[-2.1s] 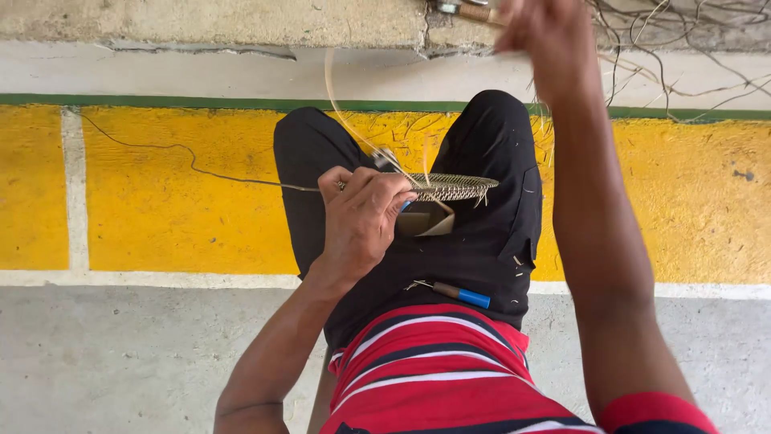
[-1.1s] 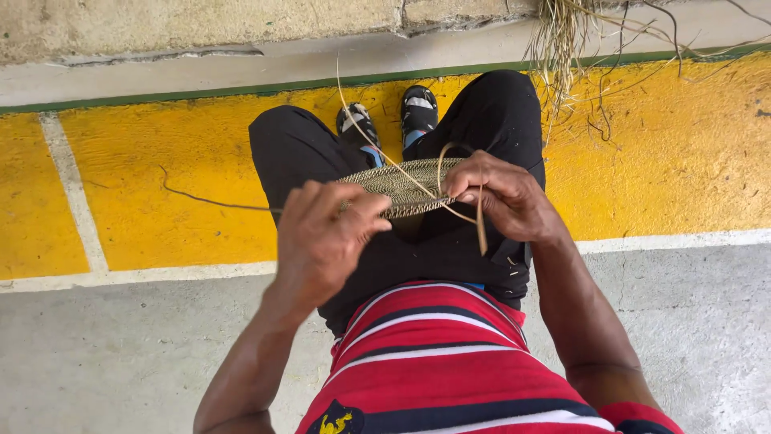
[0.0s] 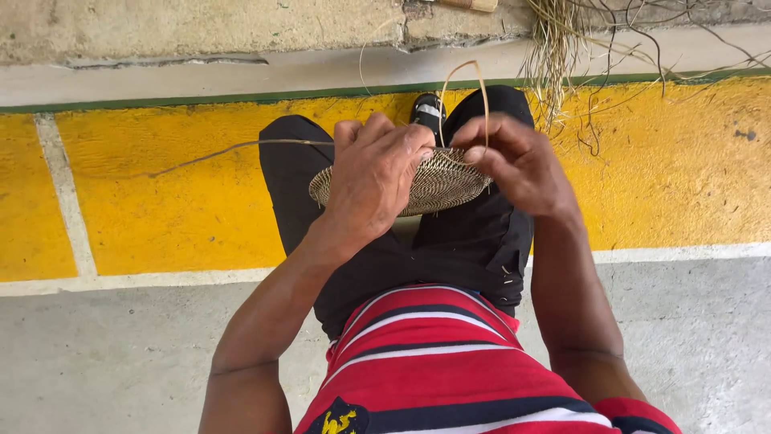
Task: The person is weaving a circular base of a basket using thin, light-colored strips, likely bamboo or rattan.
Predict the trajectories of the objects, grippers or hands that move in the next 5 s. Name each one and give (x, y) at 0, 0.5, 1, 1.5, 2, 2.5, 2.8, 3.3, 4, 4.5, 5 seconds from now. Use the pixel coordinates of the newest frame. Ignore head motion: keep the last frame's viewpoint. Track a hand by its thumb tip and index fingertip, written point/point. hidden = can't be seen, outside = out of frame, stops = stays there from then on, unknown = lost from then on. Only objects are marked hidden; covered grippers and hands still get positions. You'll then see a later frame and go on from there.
round woven basket base: (404, 182) (404, 175) (406, 172) (413, 174) (419, 174) (408, 170) (402, 171) (398, 171) (398, 170) (397, 173) (400, 185)
thin light weaving strip: (475, 64) (394, 89) (419, 251) (450, 202) (422, 106) (501, 69) (468, 220) (585, 199) (493, 99) (448, 232) (450, 253)
left hand: (432, 153)/(431, 146) (414, 155)/(431, 140) (421, 167)/(442, 144) (419, 164)/(444, 143) (430, 165)/(449, 152) (415, 142)/(427, 127) (431, 144)/(426, 130) (422, 122)/(417, 138) (409, 138)/(427, 118) (409, 154)/(434, 137) (400, 186)/(428, 165)
right hand: (469, 146)/(464, 132) (439, 80)/(463, 99) (444, 118)/(433, 120) (459, 90)/(435, 83) outside outside (467, 147)/(466, 125) (582, 197)/(573, 177) (439, 148)/(445, 147) (450, 159)/(442, 142) (427, 158)/(417, 152)

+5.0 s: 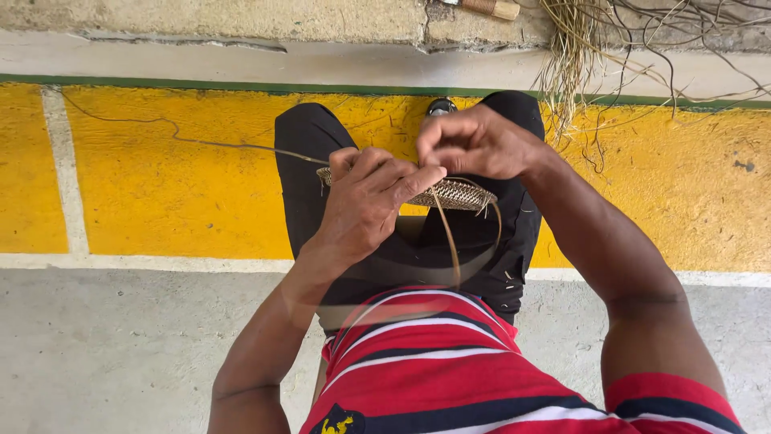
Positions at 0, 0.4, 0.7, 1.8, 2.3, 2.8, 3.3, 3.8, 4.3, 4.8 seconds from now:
round woven basket base: (412, 189) (409, 180) (410, 174) (421, 179) (427, 173) (419, 175) (413, 182) (415, 173) (410, 172) (409, 173)
thin light weaving strip: (454, 259) (532, 209) (481, 154) (450, 192) (445, 214) (439, 235) (432, 258) (468, 141) (566, 81) (582, 84)
left hand: (411, 190)/(442, 170) (419, 162)/(446, 137) (424, 144)/(432, 137) (429, 159)/(450, 145) (428, 162)/(451, 153) (435, 143)/(436, 132) (437, 137)/(437, 132) (421, 126)/(432, 125) (420, 134)/(427, 121) (430, 148)/(425, 128)
right hand: (436, 164)/(427, 157) (471, 134)/(467, 115) (433, 73)/(451, 81) (453, 102)/(439, 90) unknown

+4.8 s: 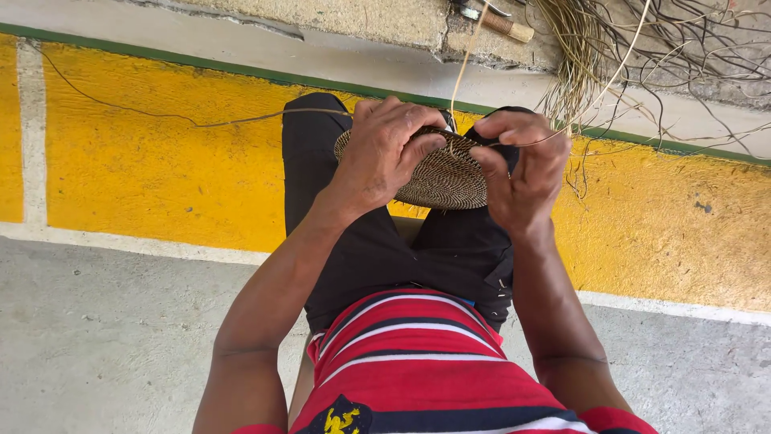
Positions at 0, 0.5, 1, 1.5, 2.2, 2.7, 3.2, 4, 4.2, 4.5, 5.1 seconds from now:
round woven basket base: (422, 169) (419, 170) (417, 171) (421, 182) (417, 188) (428, 181) (419, 186) (431, 178) (436, 178) stops
thin light weaving strip: (596, 99) (524, 110) (454, 80) (519, 171) (455, 164) (455, 246) (445, 250) (439, 164) (438, 150) (485, 262) (468, 114)
left hand: (445, 147)/(443, 127) (446, 142)/(435, 131) (435, 137)/(438, 129) (434, 163)/(432, 145) (429, 199)/(431, 189) (444, 167)/(458, 152) (437, 182)/(447, 167) (437, 186)/(462, 173) (437, 181)/(462, 167) (438, 185)/(468, 169) (440, 174)/(467, 162)
right hand: (477, 145)/(511, 138) (457, 151)/(470, 145) (451, 152)/(464, 146) (472, 167)/(473, 152) (485, 94)/(497, 89) (476, 134)/(482, 120) (480, 118)/(477, 114) unknown

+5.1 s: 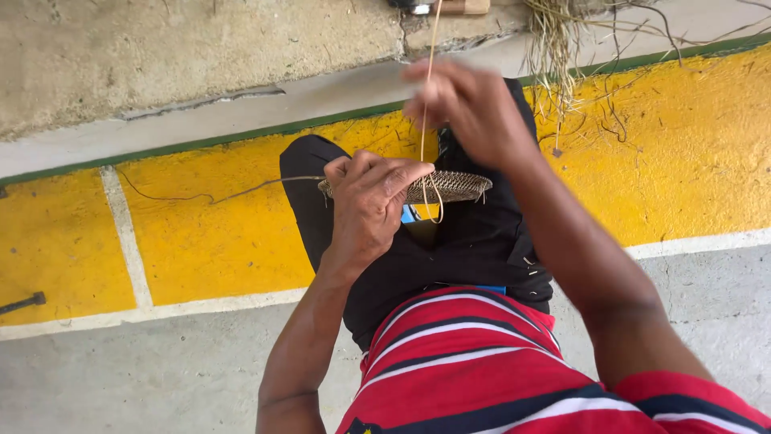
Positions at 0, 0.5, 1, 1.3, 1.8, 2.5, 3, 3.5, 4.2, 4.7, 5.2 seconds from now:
round woven basket base: (410, 187) (411, 187) (404, 192) (400, 192) (395, 190) (392, 188) (391, 192) (392, 213) (398, 200) (401, 196) (406, 189)
thin light weaving strip: (425, 115) (408, 112) (434, 90) (482, 235) (568, 175) (492, 137) (498, 110) (432, 265) (463, 272) (458, 281) (436, 208)
left hand: (413, 182)/(431, 164) (414, 180)/(429, 164) (405, 163)/(407, 153) (411, 162)/(406, 146) (399, 142)/(399, 149) (390, 157)/(394, 143) (394, 159)/(393, 145) (403, 209)/(402, 198) (400, 201)/(420, 184) (407, 187)/(425, 170) (403, 188)/(422, 169)
right hand: (428, 81)/(416, 79) outside/(378, 3) outside/(461, 11) (451, 159)/(444, 142) (575, 181)/(550, 178) (432, 173)/(446, 168) (424, 170)/(429, 170) (419, 163)/(412, 155) (419, 154)/(415, 149) (427, 151)/(427, 132) unknown

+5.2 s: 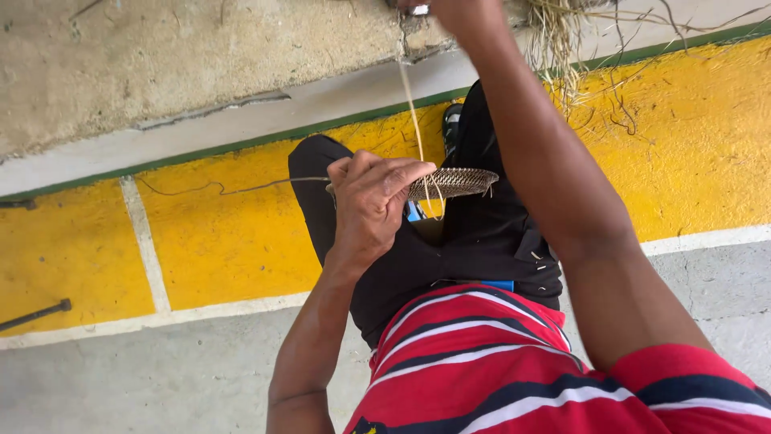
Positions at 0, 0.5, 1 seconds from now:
thin light weaving strip: (443, 205) (423, 138) hidden
left hand: (412, 184)/(430, 164) (415, 186)/(431, 169) (415, 166)/(418, 153)

